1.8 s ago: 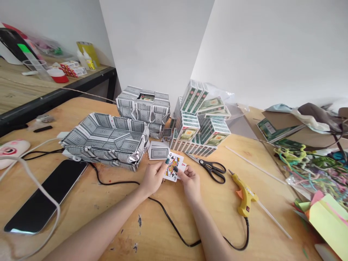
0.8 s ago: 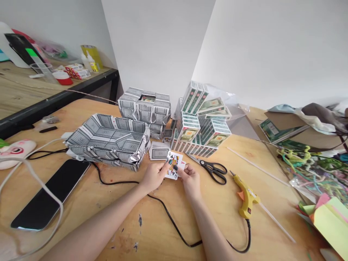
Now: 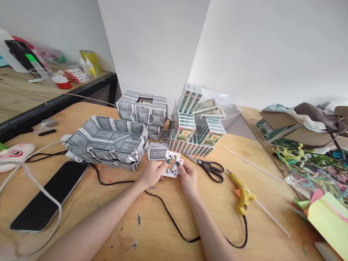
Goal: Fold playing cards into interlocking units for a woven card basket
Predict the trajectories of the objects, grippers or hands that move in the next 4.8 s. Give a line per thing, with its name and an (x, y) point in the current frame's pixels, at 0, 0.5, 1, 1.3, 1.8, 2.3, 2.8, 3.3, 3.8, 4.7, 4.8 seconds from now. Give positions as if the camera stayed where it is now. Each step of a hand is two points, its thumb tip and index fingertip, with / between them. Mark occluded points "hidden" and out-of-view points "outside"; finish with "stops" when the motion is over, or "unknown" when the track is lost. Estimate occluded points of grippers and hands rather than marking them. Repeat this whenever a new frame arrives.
left hand: (169, 162)/(163, 176) (168, 160)/(165, 166) (168, 161)/(165, 166) (169, 161)/(165, 166) (169, 161)/(168, 165) (169, 161)/(167, 165) (168, 160)/(165, 165) (167, 160)/(164, 166) (168, 163)/(165, 168) (170, 171)/(168, 177) (170, 171)/(168, 177)

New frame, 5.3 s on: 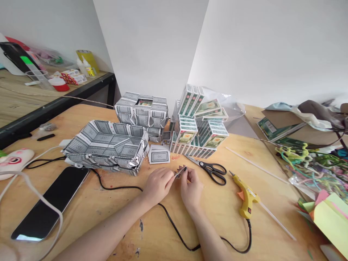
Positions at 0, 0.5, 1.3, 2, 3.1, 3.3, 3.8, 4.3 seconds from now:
queen playing card paired with a second card: (180, 172) (176, 168) (178, 171) (173, 167) (164, 177) (163, 177) (163, 175) (171, 172)
left hand: (173, 177)/(171, 183) (170, 172)/(168, 177) (174, 177)/(171, 182) (169, 167)/(167, 170) (174, 173)/(176, 174) (172, 170)/(175, 173) (174, 170)/(171, 173) (168, 168)/(170, 160)
right hand: (186, 171)/(183, 170) (182, 173)/(179, 169) (185, 174)/(183, 170) (185, 169)/(179, 169) (167, 181)/(166, 189) (166, 183)/(161, 189) (167, 180)/(164, 189) (174, 175)/(173, 172)

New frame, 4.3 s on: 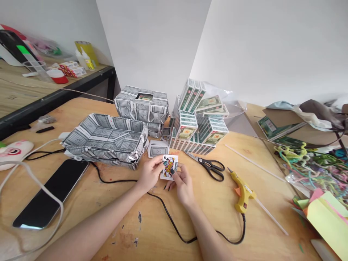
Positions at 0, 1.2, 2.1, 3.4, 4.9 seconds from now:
queen playing card paired with a second card: (170, 167) (172, 170) (171, 172) (172, 178) (172, 184)
left hand: (167, 163)/(169, 156) (167, 164)/(169, 158) (167, 165)/(169, 164) (167, 169)/(170, 170) (168, 173)/(172, 174)
right hand: (173, 170)/(172, 167) (179, 167)/(177, 161) (179, 168)/(177, 165) (177, 171)/(177, 170) (175, 169)/(175, 175)

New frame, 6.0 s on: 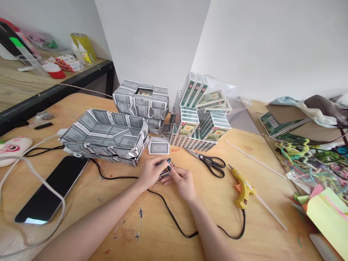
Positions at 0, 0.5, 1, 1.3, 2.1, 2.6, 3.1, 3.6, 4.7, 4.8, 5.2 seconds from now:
queen playing card paired with a second card: (165, 170) (164, 171) (168, 172) (170, 174) (167, 172) (167, 166) (175, 165) (177, 164) (177, 164) (176, 164) (172, 167)
left hand: (169, 161)/(171, 165) (170, 161)/(169, 168) (170, 164)/(172, 167) (170, 166)/(171, 169) (171, 161)/(172, 164) (166, 159)/(170, 159) (170, 170)/(176, 166) (167, 170)/(176, 164) (170, 169)/(174, 160) (170, 167)/(171, 162) (168, 164)/(170, 165)
right hand: (170, 169)/(162, 171) (169, 171)/(163, 168) (172, 168)/(166, 175) (172, 167)/(172, 181) (173, 173)/(164, 171) (175, 167)/(170, 165) (180, 168)/(177, 165) (183, 167)/(178, 164) (185, 165)/(180, 163) (184, 165)/(180, 164) (177, 167)/(173, 166)

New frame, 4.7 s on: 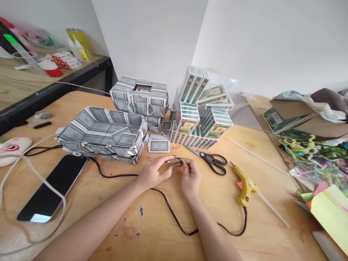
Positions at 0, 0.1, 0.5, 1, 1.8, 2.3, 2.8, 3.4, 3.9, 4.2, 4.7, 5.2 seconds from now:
queen playing card paired with a second card: (177, 162) (176, 162) (172, 165) (173, 159) (168, 166) (169, 165) (168, 169) (167, 174) (166, 171) (167, 171) (167, 172) (169, 173)
left hand: (170, 167)/(174, 158) (170, 164)/(172, 160) (168, 162)/(170, 162) (169, 159)/(166, 160) (167, 156)/(168, 154) (165, 160)/(170, 159) (163, 162)/(167, 162) (162, 164)/(165, 167) (166, 156)/(169, 157) (172, 161)/(172, 163) (169, 161)/(169, 166) (170, 167)/(170, 170)
right hand: (185, 163)/(180, 161) (185, 163)/(180, 161) (177, 165)/(174, 164) (178, 162)/(179, 165) (173, 164)/(171, 163) (175, 164)/(173, 162) (174, 165)/(172, 163) (175, 165)/(170, 168) (172, 165)/(168, 173) (172, 165)/(166, 169) (171, 166)/(164, 172) (171, 169)/(168, 179)

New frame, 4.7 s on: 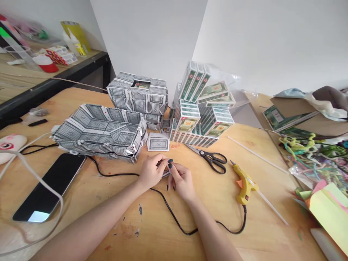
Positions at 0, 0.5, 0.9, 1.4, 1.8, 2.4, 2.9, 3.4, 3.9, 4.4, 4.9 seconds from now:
queen playing card paired with a second card: (166, 170) (168, 172) (169, 170) (173, 163) (175, 164) (176, 164) (174, 165) (173, 163) (172, 164) stops
left hand: (169, 160)/(168, 165) (170, 165)/(169, 168) (167, 162)/(168, 164) (169, 163)/(173, 160) (171, 167)/(177, 162) (168, 169)/(178, 161) (167, 168)/(176, 160) (168, 162)/(173, 158) (166, 162)/(172, 159) (166, 162)/(171, 159) (164, 160)/(169, 157)
right hand: (171, 165)/(163, 171) (170, 168)/(168, 177) (168, 174)/(162, 174) (179, 166)/(178, 164) (180, 165)/(178, 166) (182, 162)/(181, 163) (181, 163)/(180, 165) (176, 165)/(177, 159) (182, 167)/(179, 158) (176, 166)/(174, 163) (177, 166)/(173, 160)

